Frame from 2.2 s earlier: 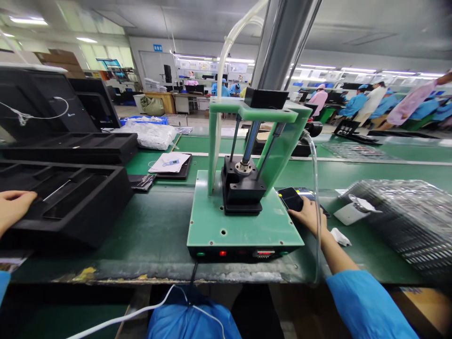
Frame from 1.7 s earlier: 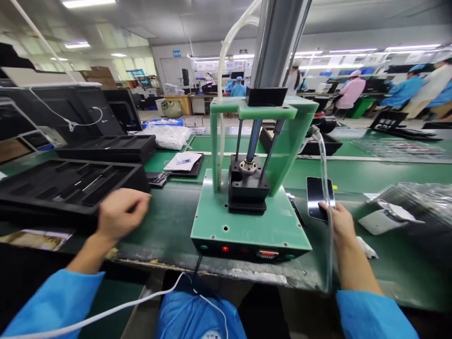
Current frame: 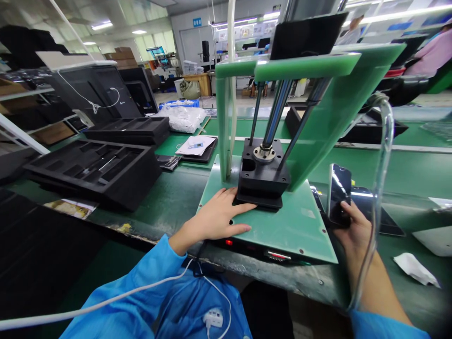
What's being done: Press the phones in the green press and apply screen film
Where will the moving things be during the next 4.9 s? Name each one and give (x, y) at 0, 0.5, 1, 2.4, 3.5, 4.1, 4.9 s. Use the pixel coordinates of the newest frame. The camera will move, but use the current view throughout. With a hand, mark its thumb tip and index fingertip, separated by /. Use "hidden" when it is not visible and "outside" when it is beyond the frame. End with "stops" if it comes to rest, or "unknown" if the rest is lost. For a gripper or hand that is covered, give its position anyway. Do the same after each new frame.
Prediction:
black smartphone: (340, 195) (333, 203) (323, 215) (315, 212) (318, 210) (318, 211) (345, 233)
left hand: (251, 230)/(257, 206) (251, 230)/(257, 207) (251, 229)/(256, 205) (250, 228)/(256, 206) (249, 227)/(255, 205) (249, 226)/(255, 204) (262, 208)/(257, 189)

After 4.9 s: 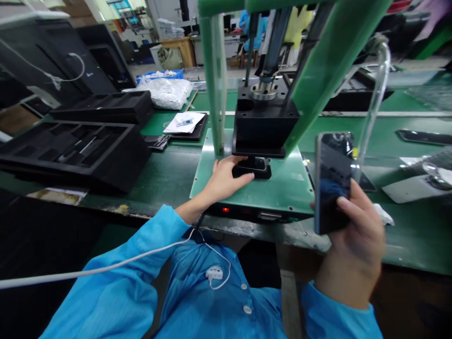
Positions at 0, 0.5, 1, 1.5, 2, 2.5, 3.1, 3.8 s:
black smartphone: (333, 182) (288, 175) (247, 149) (249, 152) (249, 152) hidden hidden hidden
black smartphone: (252, 164) (215, 185) (145, 167) (186, 172) (147, 166) (248, 182) (245, 187) (250, 184)
clear screen film with yellow tab: hidden hidden (145, 167) (146, 167) (147, 166) (248, 182) (246, 188) (257, 189)
left hand: (257, 174)/(251, 157) (204, 205)/(214, 189) (173, 200)/(175, 176) (205, 208)/(195, 171) (207, 229)/(182, 169) (215, 175)/(212, 150) (214, 180)/(221, 185) (219, 208)/(245, 208)
right hand: (336, 195)/(334, 171) (297, 176)/(292, 156) (251, 151)/(255, 143) (273, 206)/(270, 176) (261, 218)/(258, 185) (273, 190)/(265, 181) (274, 190)/(267, 186) (273, 191)/(273, 181)

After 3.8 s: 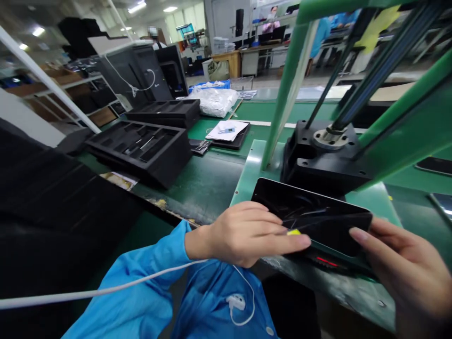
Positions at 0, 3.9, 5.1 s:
black smartphone: (434, 167) hidden outside
left hand: (269, 238)/(307, 250) (210, 205)/(212, 208) (211, 208)/(211, 210)
right hand: (344, 233)/(341, 218) (354, 130)/(352, 135) (451, 223)/outside

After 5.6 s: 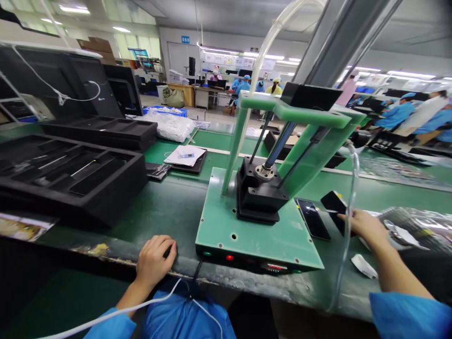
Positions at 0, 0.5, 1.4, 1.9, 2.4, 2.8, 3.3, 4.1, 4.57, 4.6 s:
black smartphone: hidden hidden (326, 211) (320, 211) (327, 211) (333, 211) stops
left hand: (173, 242)/(175, 246) (190, 234)/(194, 235) (248, 240)/(255, 218) (251, 239)/(252, 218) stops

